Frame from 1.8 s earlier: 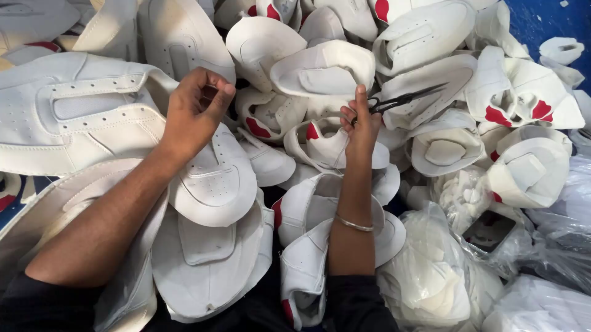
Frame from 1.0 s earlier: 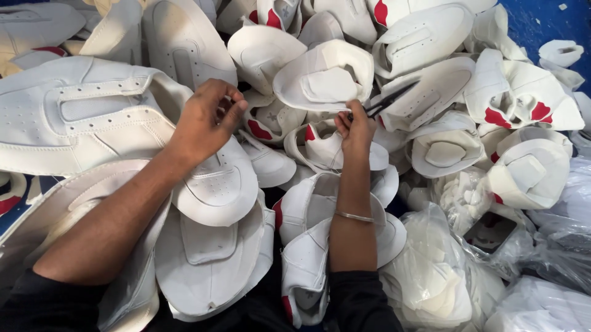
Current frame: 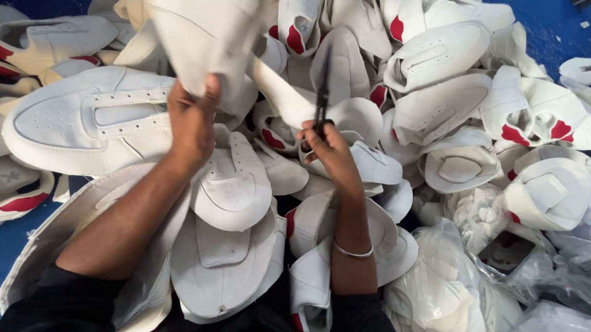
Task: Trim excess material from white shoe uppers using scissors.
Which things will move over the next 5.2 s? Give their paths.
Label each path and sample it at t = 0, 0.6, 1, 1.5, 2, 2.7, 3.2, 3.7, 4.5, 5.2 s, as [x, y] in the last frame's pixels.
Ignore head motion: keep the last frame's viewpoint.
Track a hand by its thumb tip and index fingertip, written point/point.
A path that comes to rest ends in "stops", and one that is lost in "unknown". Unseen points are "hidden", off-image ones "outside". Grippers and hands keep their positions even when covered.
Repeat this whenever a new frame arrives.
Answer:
black scissors: [322, 97] [293, 120] [282, 124] [286, 116] [269, 131] [296, 135] [273, 126] [274, 125] [372, 126] [281, 125]
white shoe upper with red heel: [205, 37] [201, 39] [197, 40] [203, 42] [209, 47] [253, 64] [227, 55] [197, 42] [291, 88] [207, 53]
left hand: [213, 78]/[215, 68] [202, 71]/[201, 55] [198, 73]/[199, 58] [189, 63]/[189, 39] [181, 62]/[191, 39] [218, 85]/[228, 60] [191, 68]/[203, 41] [163, 55]/[170, 29] [259, 129]/[266, 103] [226, 85]/[219, 61]
right hand: [312, 132]/[305, 127] [301, 169]/[297, 177] [320, 151]/[289, 183] [312, 165]/[296, 175] [262, 174]/[284, 169] [282, 148]/[286, 152] [253, 172]/[292, 155] [256, 168]/[297, 152] [309, 142]/[326, 133] [268, 154]/[295, 162]

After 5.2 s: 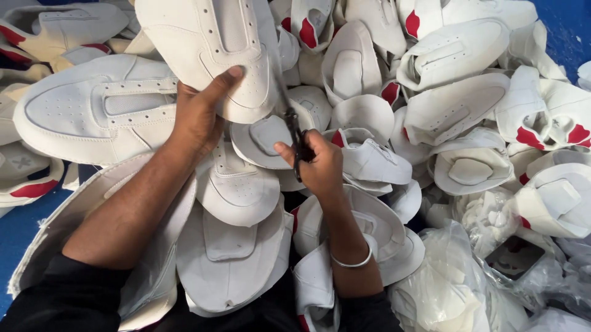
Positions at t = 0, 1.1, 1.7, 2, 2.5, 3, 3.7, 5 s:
black scissors: [292, 118] [290, 110] [286, 112] [283, 117] [279, 117] [278, 117] [301, 105] [359, 123]
white shoe upper with red heel: [220, 41] [224, 46] [221, 46] [213, 45] [225, 51] [228, 54] [246, 58] [314, 80]
left hand: [238, 74]/[231, 50] [248, 80]/[246, 68] [247, 80]/[245, 68] [241, 75]/[239, 60] [247, 86]/[246, 72] [249, 90]/[248, 77] [240, 95]/[245, 60] [288, 128]/[269, 90]
right hand: [279, 147]/[306, 156] [278, 144]/[310, 153] [279, 143]/[308, 153] [269, 153]/[305, 152] [271, 151]/[304, 151] [270, 152]/[304, 152] [283, 141]/[304, 145] [296, 141]/[302, 119]

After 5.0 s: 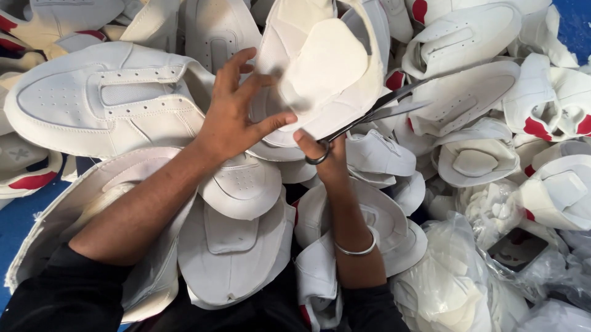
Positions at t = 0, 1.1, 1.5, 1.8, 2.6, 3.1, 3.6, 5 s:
black scissors: [365, 117] [348, 121] [371, 124] [366, 125] [279, 122] [283, 120] [274, 127] [327, 106]
white shoe upper with red heel: [319, 72] [294, 75] [294, 74] [291, 72] [247, 46] [242, 45] [251, 45] [281, 51]
left hand: [291, 122]/[272, 83] [274, 102]/[271, 98] [273, 101]/[269, 99] [265, 89]/[263, 90] [219, 54]/[215, 64] [217, 55]/[213, 66] [220, 54]/[215, 65] [248, 75]/[239, 80]
right hand: [300, 135]/[306, 112] [288, 139]/[300, 121] [307, 129]/[314, 119] [303, 127]/[311, 116] [304, 151]/[290, 179] [314, 150]/[298, 175] [318, 158]/[286, 184] [290, 137]/[295, 130]

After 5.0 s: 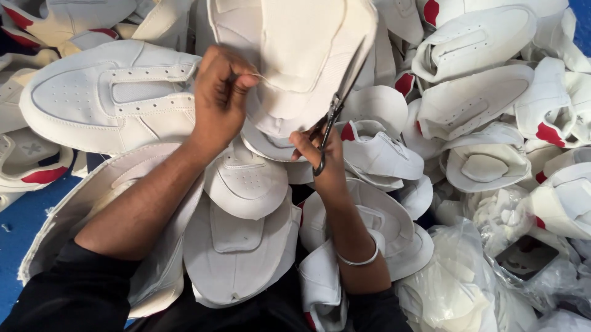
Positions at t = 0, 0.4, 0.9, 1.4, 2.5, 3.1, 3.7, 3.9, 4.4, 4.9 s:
black scissors: [335, 106] [343, 107] [303, 148] [391, 123] [373, 115] [384, 110] [399, 106] [395, 104] [312, 106] [310, 110]
white shoe upper with red heel: [291, 51] [298, 51] [181, 65] [321, 91] [582, 191] stops
white shoe upper with red heel: [275, 146] [275, 146] [275, 146] [275, 146] [275, 146] [312, 85] [331, 77] [314, 83] [246, 39] [268, 9]
left hand: [258, 74]/[249, 79] [251, 77]/[247, 62] [203, 50]/[224, 41] [277, 87]/[268, 65] [277, 98]/[272, 85] [279, 104]/[273, 100] [286, 120]/[292, 91] [286, 124]/[292, 99] [252, 70]/[255, 52] [256, 68]/[252, 46]
right hand: [297, 137]/[303, 130] [304, 134]/[318, 133] [286, 167]/[293, 157] [319, 141]/[319, 132] [351, 115]/[361, 118] [371, 106]/[369, 110] [334, 125]/[354, 114] [335, 122]/[351, 115] [301, 138]/[329, 141] [307, 136]/[330, 134]

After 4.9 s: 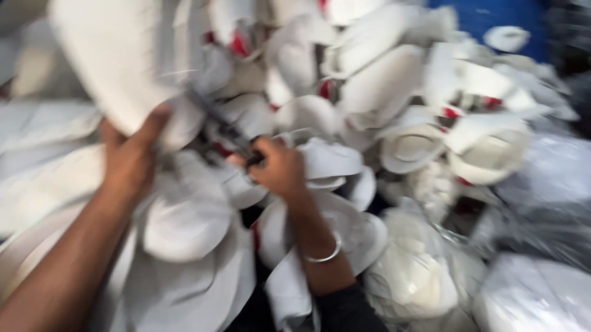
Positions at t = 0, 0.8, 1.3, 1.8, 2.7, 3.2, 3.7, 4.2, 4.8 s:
black scissors: [233, 136] [229, 137] [232, 137] [233, 135] [229, 140] [233, 137] [288, 122] [305, 120] [298, 129]
white shoe upper with red heel: [129, 65] [128, 53] [145, 79] [159, 85] [181, 97] [178, 98] [235, 121] [245, 106] [225, 111]
left hand: [162, 111]/[155, 91] [158, 113]/[149, 89] [161, 113]/[156, 94] [172, 122]/[169, 105] [179, 130]/[178, 113] [177, 130]/[178, 113] [231, 192]/[242, 151] [205, 140]/[201, 122] [207, 136]/[191, 135]
right hand: [236, 160]/[259, 153] [227, 173]/[259, 163] [232, 171]/[259, 161] [231, 168]/[261, 164] [227, 172]/[258, 164] [237, 164]/[260, 165] [252, 158]/[254, 155] [266, 160]/[263, 141] [247, 165]/[254, 140]

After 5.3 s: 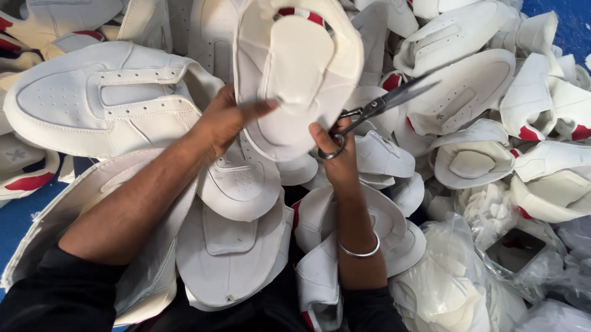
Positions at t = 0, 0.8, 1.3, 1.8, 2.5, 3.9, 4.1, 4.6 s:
black scissors: [374, 108] [297, 105] [299, 103] [292, 111] [322, 102] [292, 116] stops
white shoe upper with red heel: [295, 76] [241, 41] [245, 43] [251, 47] [263, 53] [291, 80] [291, 78] [290, 85]
left hand: [274, 107]/[256, 87] [232, 62]/[227, 67] [234, 65]/[230, 62] [231, 64]/[233, 63] [243, 71]/[237, 62] [242, 100]/[254, 103] [242, 99]/[250, 104] [245, 102]/[259, 102]
right hand: [315, 127]/[319, 113] [304, 133]/[321, 125] [311, 131]/[324, 126] [289, 137]/[319, 136] [306, 132]/[328, 138] [315, 140]/[321, 128] [318, 140]/[324, 127] [313, 138]/[321, 130]

